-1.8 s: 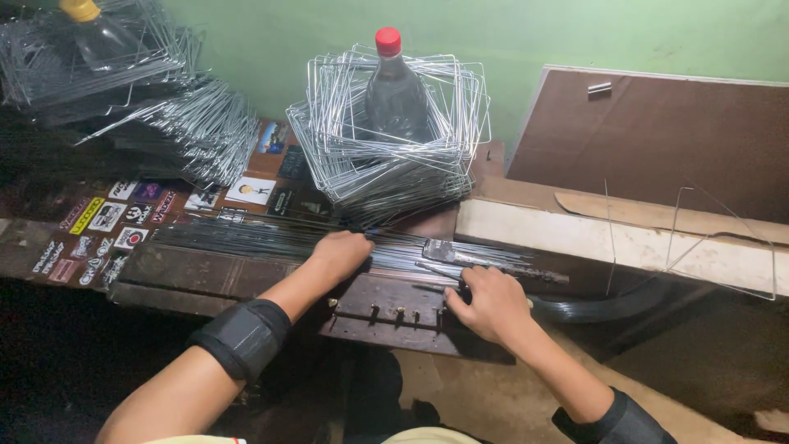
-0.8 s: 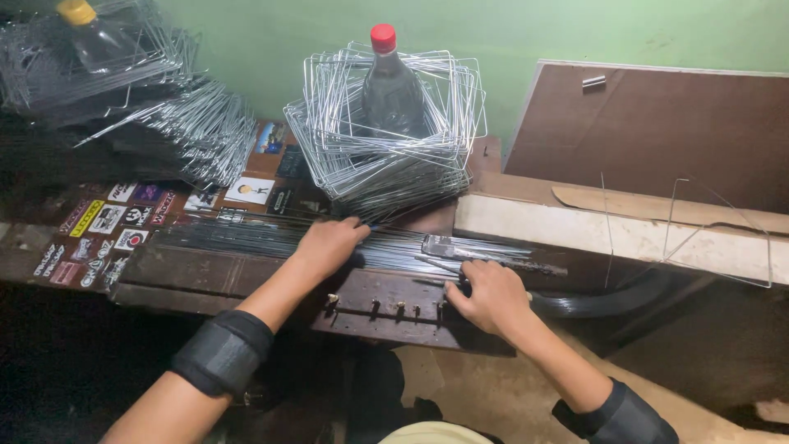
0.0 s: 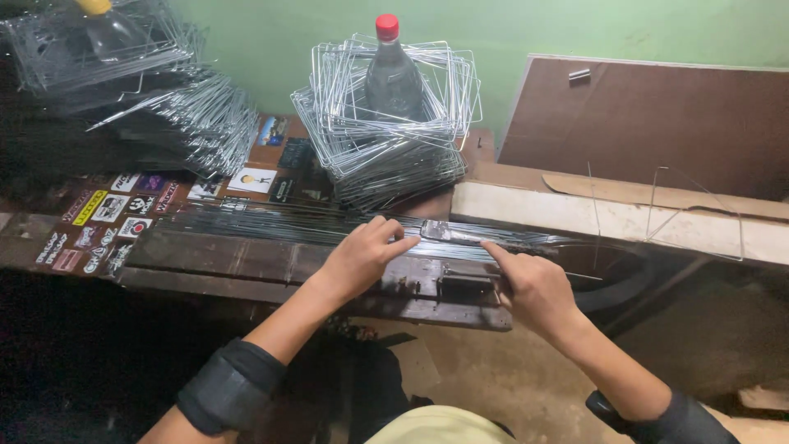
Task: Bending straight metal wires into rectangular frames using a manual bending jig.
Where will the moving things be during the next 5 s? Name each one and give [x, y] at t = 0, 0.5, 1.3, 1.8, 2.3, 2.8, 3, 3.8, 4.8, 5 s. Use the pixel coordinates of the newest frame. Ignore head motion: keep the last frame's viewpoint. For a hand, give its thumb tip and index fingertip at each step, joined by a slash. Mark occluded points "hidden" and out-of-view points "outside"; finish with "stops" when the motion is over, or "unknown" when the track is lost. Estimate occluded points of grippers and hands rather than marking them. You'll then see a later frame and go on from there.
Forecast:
thin metal wire: [444, 253] [443, 268] [472, 286] [550, 300] [547, 299] [515, 297] [509, 297] [495, 298] [499, 294] [501, 294]
metal hand bending tool: [499, 280] [524, 290] [549, 299] [558, 301] [551, 302] [540, 297] [534, 295] [542, 294] [567, 281] [574, 272]
left hand: [388, 250]/[415, 240] [399, 270]/[424, 260] [365, 281]/[378, 275] [371, 286]/[379, 277] [372, 288]/[374, 279] [382, 302]/[374, 272] [391, 315]/[368, 270] [390, 319]/[372, 273] stops
right hand: [499, 279]/[487, 244] [527, 297]/[521, 281] [547, 302]/[544, 289] [555, 306]/[552, 296] [552, 308]/[549, 297] [530, 302]/[534, 299] [519, 297]/[534, 298] [537, 301]/[537, 296] [572, 295]/[557, 275] [579, 283]/[572, 271]

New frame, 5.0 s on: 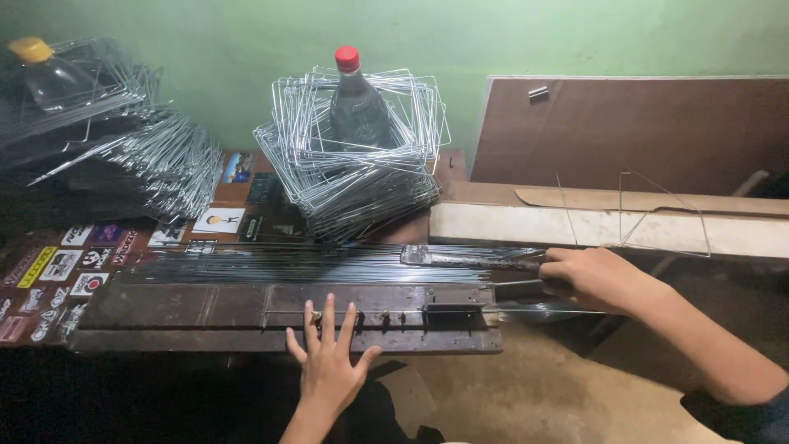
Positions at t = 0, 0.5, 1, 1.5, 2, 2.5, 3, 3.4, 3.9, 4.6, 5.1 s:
metal hand bending tool: [550, 281] [544, 275] [530, 264] [512, 256] [503, 249] [496, 252] [501, 258] [506, 259] [518, 268] [529, 278] [541, 291]
left hand: [378, 348]/[352, 306] [379, 348]/[354, 307] [379, 345]/[356, 304] [379, 343]/[361, 301] stops
right hand: [556, 292]/[548, 281] [552, 280]/[537, 275] [541, 266]/[545, 266] [522, 260]/[531, 259] [507, 252]/[518, 250] [496, 253]/[504, 253] [506, 261]/[505, 257] [525, 264]/[516, 261] [519, 266]/[521, 263] [532, 285]/[535, 280] [541, 300]/[553, 300]

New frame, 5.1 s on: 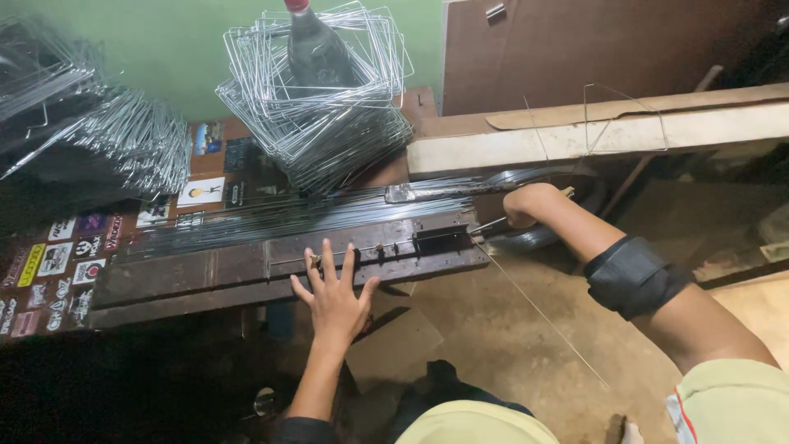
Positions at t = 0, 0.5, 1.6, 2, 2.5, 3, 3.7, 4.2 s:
thin metal wire: [473, 241] [476, 239] [470, 243] [468, 242] [462, 237] [461, 235] [472, 233] [464, 220]
metal hand bending tool: [518, 215] [518, 211] [520, 235] [518, 238] [528, 226] [501, 288] [523, 281] [523, 253]
left hand: [375, 280]/[350, 246] [376, 279]/[351, 247] [374, 280]/[349, 248] [374, 281]/[348, 248] [373, 282]/[347, 250] [373, 280]/[346, 248] [348, 249]/[351, 240] [324, 278]/[329, 266]
right hand: [519, 223]/[530, 221] [521, 223]/[531, 220] [520, 251]/[536, 249] [521, 253]/[535, 257] [524, 235]/[535, 230] [480, 295]/[486, 300] [496, 272]/[490, 262] [505, 243]/[504, 234]

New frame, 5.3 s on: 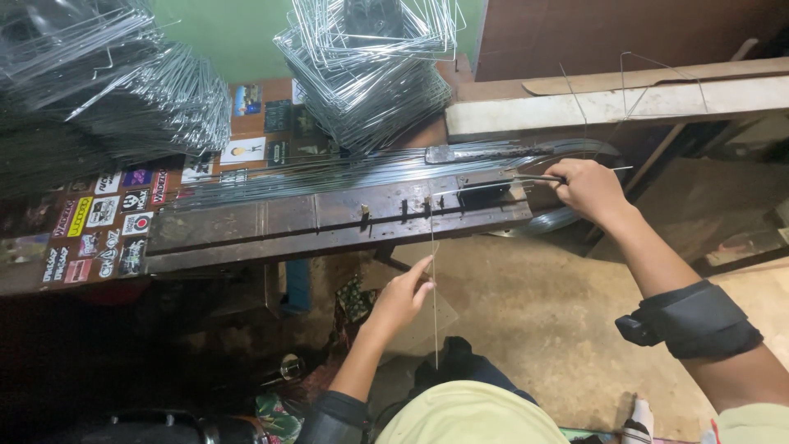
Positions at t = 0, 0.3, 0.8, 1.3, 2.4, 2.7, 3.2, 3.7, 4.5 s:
metal hand bending tool: [561, 180] [559, 178] [554, 179] [552, 173] [565, 161] [558, 158] [531, 157] [513, 150] [504, 161]
left hand: [433, 286]/[430, 255] [439, 290]/[434, 257] [442, 289]/[436, 256] [427, 242]/[420, 216] [444, 244]/[440, 202] [446, 247]/[438, 203] stops
right hand: [556, 182]/[549, 176] [550, 180]/[545, 175] [542, 185]/[545, 181] [541, 183]/[541, 177] [562, 172]/[566, 165] [562, 169]/[555, 158] [543, 167]/[542, 152] [514, 140]/[515, 140] [502, 157]/[502, 155]

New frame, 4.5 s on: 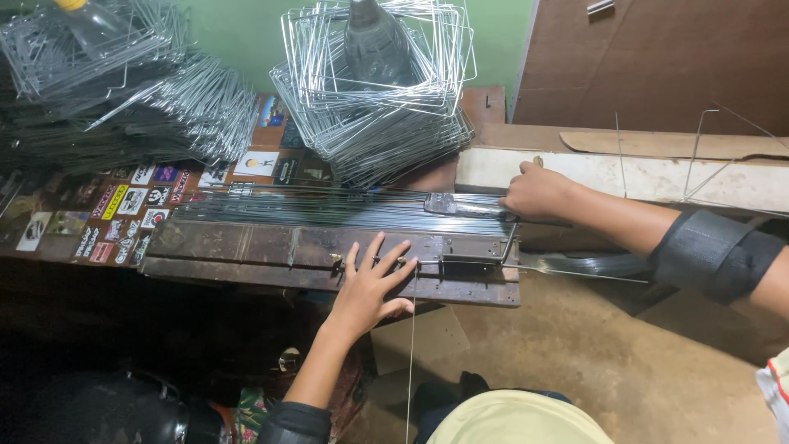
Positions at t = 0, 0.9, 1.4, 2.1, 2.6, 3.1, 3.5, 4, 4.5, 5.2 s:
thin metal wire: [417, 264] [419, 260] [421, 257] [424, 251] [423, 248] [424, 247] [423, 250] [423, 252] [417, 253] [378, 282]
metal hand bending tool: [519, 212] [538, 221] [554, 236] [565, 262] [560, 274] [557, 280] [566, 273] [545, 281] [516, 290] [457, 290]
left hand: [414, 311]/[414, 260] [416, 307]/[420, 258] [417, 305]/[420, 256] [417, 298]/[417, 251] [414, 299]/[417, 251] [412, 299]/[416, 252] [408, 300]/[416, 254] [411, 301]/[415, 252] [405, 296]/[409, 250] [371, 271]/[365, 234]
right hand: [516, 207]/[519, 204] [544, 215]/[550, 215] [568, 237]/[570, 236] [565, 275]/[575, 276] [566, 290]/[575, 292] [559, 292]/[569, 293] [564, 283]/[574, 280] [516, 283]/[539, 284] [494, 296]/[508, 315] [422, 300]/[430, 308]

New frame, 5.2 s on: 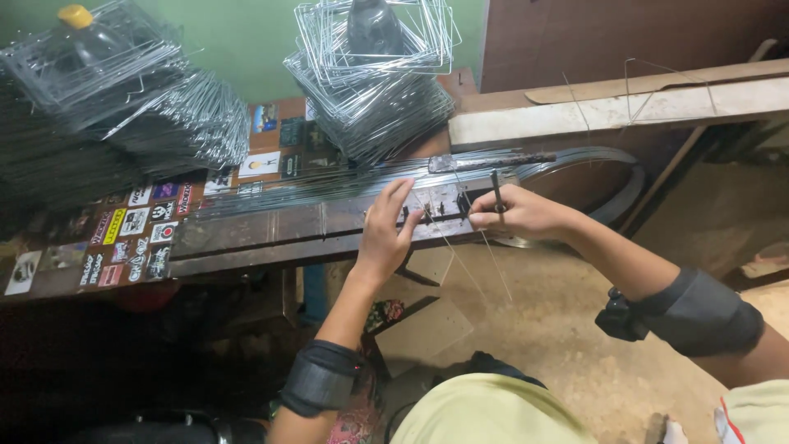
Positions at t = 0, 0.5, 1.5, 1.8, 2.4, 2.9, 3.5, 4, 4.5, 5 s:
thin metal wire: [429, 218] [397, 237] [403, 272] [402, 273] [403, 279] [402, 278] [407, 279] [411, 274] stops
metal hand bending tool: [499, 206] [483, 221] [512, 210] [515, 208] [530, 196] [534, 186] [532, 189] [529, 183] [526, 184] [557, 169]
left hand: [420, 212]/[411, 179] [407, 217]/[411, 214] [397, 239]/[407, 243] [392, 240]/[401, 248] [403, 247]/[412, 255] [404, 251]/[391, 220] [409, 259]/[399, 223] [396, 234]/[389, 213] [407, 235]/[402, 210] [405, 236]/[400, 211]
right hand: [473, 221]/[477, 232] [463, 241]/[473, 248] [501, 221]/[502, 204] [509, 211]/[508, 197] [508, 196]/[519, 203] [513, 188]/[518, 186] [515, 192]/[519, 192] [514, 189]/[520, 190] [513, 189]/[515, 187] [550, 180]/[550, 177]

